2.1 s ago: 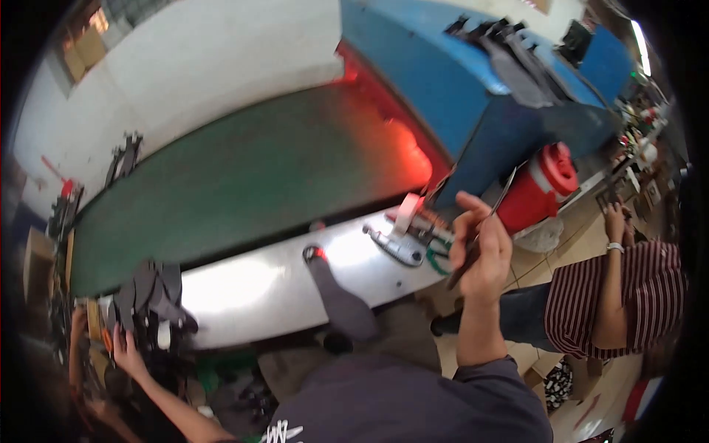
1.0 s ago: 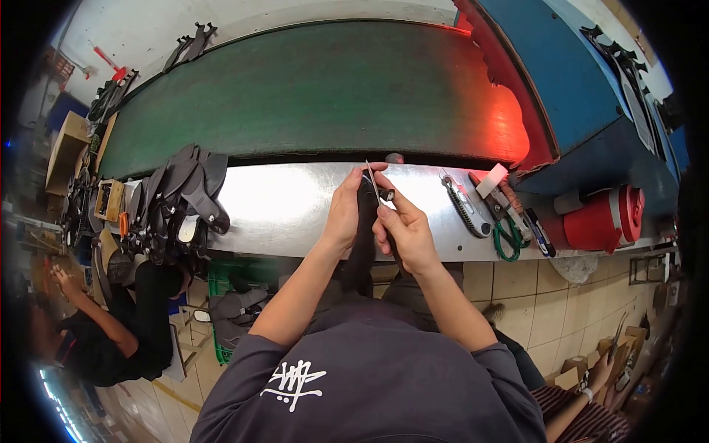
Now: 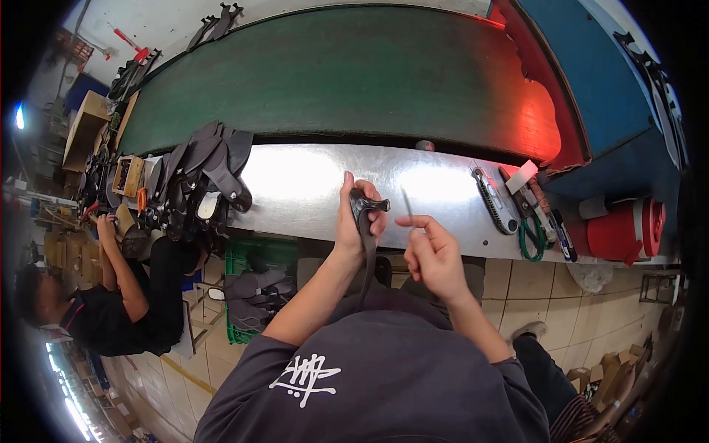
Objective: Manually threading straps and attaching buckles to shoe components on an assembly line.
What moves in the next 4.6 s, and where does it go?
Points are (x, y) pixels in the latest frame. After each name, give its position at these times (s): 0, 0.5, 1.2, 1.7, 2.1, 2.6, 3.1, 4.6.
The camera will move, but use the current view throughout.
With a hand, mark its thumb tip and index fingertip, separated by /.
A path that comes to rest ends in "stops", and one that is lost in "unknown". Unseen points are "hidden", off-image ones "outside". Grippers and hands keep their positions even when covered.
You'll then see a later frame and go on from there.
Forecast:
dark grey heeled shoe sole: (364, 238) (371, 247) (391, 212) (413, 221) (414, 224) (412, 233) (399, 201) hidden
thin metal tool with wooden handle: (412, 221) (387, 251) (421, 215) (374, 232) (398, 216) (381, 238) (362, 249) (265, 253)
left hand: (351, 177)/(370, 196) (367, 177)/(381, 207) (347, 161)/(363, 182) (345, 184)/(357, 203) (351, 191)/(360, 210) (349, 188)/(353, 213) (311, 173)/(322, 187) (255, 328)/(267, 327)
right hand: (414, 231)/(399, 230) (386, 254)/(395, 252) (418, 228)/(420, 207) (383, 241)/(379, 210) (400, 224)/(384, 213) (386, 246)/(391, 246) (371, 256)/(370, 259) (259, 261)/(273, 258)

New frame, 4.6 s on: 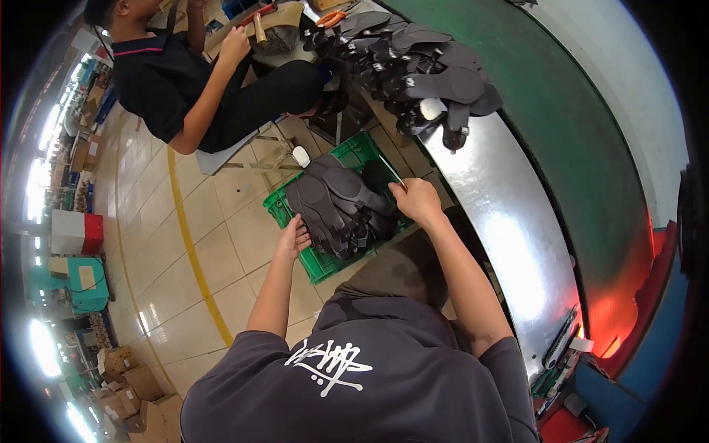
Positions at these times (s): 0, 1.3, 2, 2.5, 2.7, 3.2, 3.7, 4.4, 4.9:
thin metal tool with wooden handle: (402, 184) (374, 204) (351, 203) (388, 185) (456, 187) (572, 198) (560, 230) (546, 297) (551, 310)
stack of dark grey shoe soles: (339, 208) (332, 209) (327, 208) (319, 156) (432, 162) (522, 247) (541, 273) stops
dark grey heeled shoe sole: hidden hidden hidden hidden hidden (352, 204) (352, 204) (352, 204) (327, 202)
left hand: (298, 215)/(304, 222) (323, 210)/(321, 207) (308, 210)/(319, 212) (320, 199)/(342, 188) (413, 201)/(407, 183) (553, 303)/(542, 319) (478, 206)/(473, 201) (461, 321)/(478, 307) (321, 233)/(339, 227)
right hand: (392, 185)/(401, 193) (356, 210)/(366, 215) (343, 210)/(354, 206) (377, 211)/(395, 189) (509, 216)/(514, 172) (540, 231)/(536, 200) (558, 209)/(564, 181) (528, 289)/(536, 262) (539, 293)/(557, 261)

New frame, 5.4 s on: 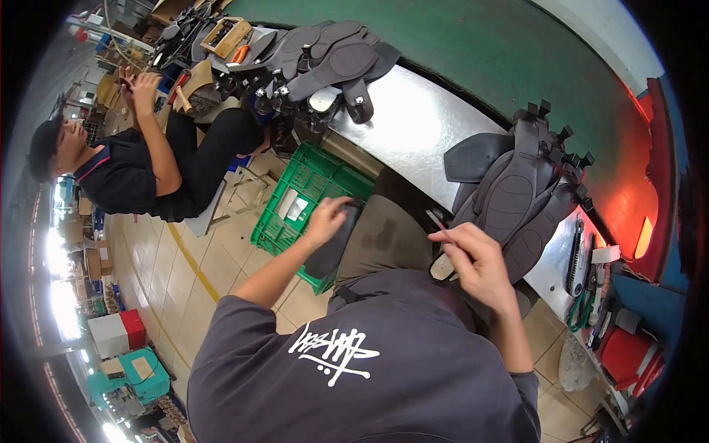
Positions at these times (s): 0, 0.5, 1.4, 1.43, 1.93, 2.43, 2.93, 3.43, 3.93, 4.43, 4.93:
thin metal tool with wooden handle: (452, 238) (442, 237) (448, 239) (449, 239) (576, 253) (548, 247) stops
dark grey heeled shoe sole: (332, 238) (342, 230) (424, 250) (427, 249) (466, 267) (429, 228) (426, 253) (429, 259) stops
silver and black utility knife: (577, 259) (577, 259) (577, 259) (577, 259) (577, 259) (572, 252) (500, 267) (456, 268) stops
left hand: (343, 213)/(345, 199) (350, 202)/(344, 192) (422, 205)/(434, 187) (425, 206)/(436, 188) (450, 288)/(471, 241) (434, 247)/(449, 202) (426, 273)/(430, 243) (427, 279)/(428, 254) (427, 280)/(428, 256) (428, 282)/(426, 258) (427, 286)/(430, 265)
right hand: (453, 245)/(442, 234) (444, 247)/(428, 239) (424, 258)/(417, 254) (424, 259)/(418, 254) (580, 248)/(586, 231) (572, 247)/(588, 232) (500, 278)/(506, 238) (455, 272)/(455, 236) (457, 270)/(457, 236) (457, 271)/(453, 242) (458, 276)/(449, 244)

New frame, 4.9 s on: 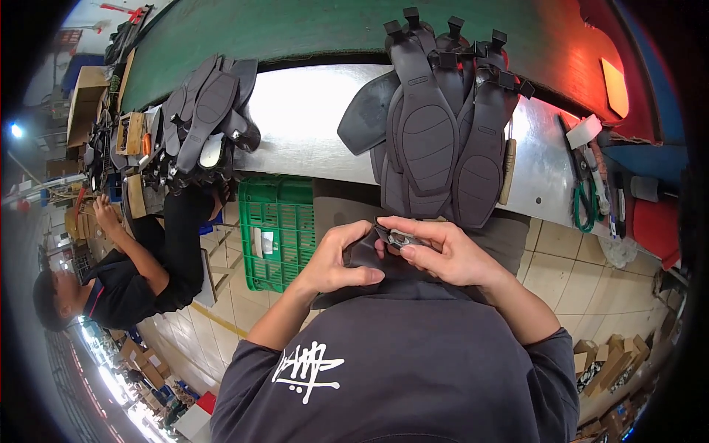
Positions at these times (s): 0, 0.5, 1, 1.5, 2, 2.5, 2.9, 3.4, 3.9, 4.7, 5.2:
dark grey heeled shoe sole: (361, 260) (362, 263) (365, 267) (364, 267) (363, 270) (361, 257) (353, 251) (165, 123) (173, 106) stops
silver and black utility knife: (408, 241) (409, 247) (410, 255) (402, 253) (413, 246) (559, 154) (546, 154) (546, 148) (563, 158) (526, 168) (532, 151)
dark grey heeled shoe sole: (424, 116) (424, 116) (424, 116) (424, 116) (424, 116) (424, 116) (424, 116) (424, 116) (424, 116) (329, 204) (278, 220)
left hand: (381, 276)/(378, 251) (378, 284)/(378, 259) (380, 289)/(381, 263) (380, 285)/(381, 262) (372, 276)/(385, 258) (372, 264)/(380, 245) (356, 208)/(368, 217) (169, 142)/(159, 152) (383, 99)/(349, 55) (332, 104)/(350, 102) (319, 136)/(346, 126)
right hand: (408, 252)/(384, 222) (408, 259)/(383, 229) (409, 265)/(387, 235) (405, 265)/(383, 235) (415, 255)/(392, 233) (555, 154)/(566, 122) (544, 155)/(551, 124) (541, 149)/(555, 125) (558, 155)/(566, 136) (516, 168)/(515, 139) (524, 151)/(534, 128)

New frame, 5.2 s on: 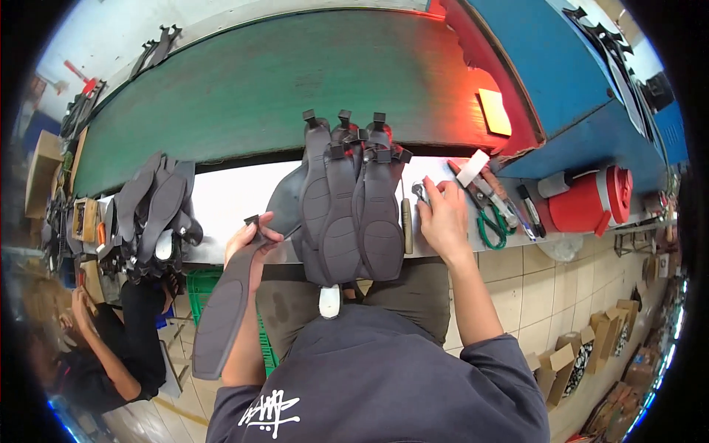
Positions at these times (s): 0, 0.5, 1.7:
thin metal tool with wooden handle: (407, 218) (410, 221) (353, 245)
silver and black utility knife: (428, 202) (440, 218) (440, 218)
dark grey heeled shoe sole: (228, 299) (220, 285) (219, 338)
dark grey heeled shoe sole: (341, 221) (341, 221) (206, 301)
left hand: (252, 227)/(272, 217) (249, 229)/(283, 225) (226, 246)/(263, 239)
right hand: (423, 203)/(429, 181) (412, 207)/(411, 188) (368, 241)/(351, 228)

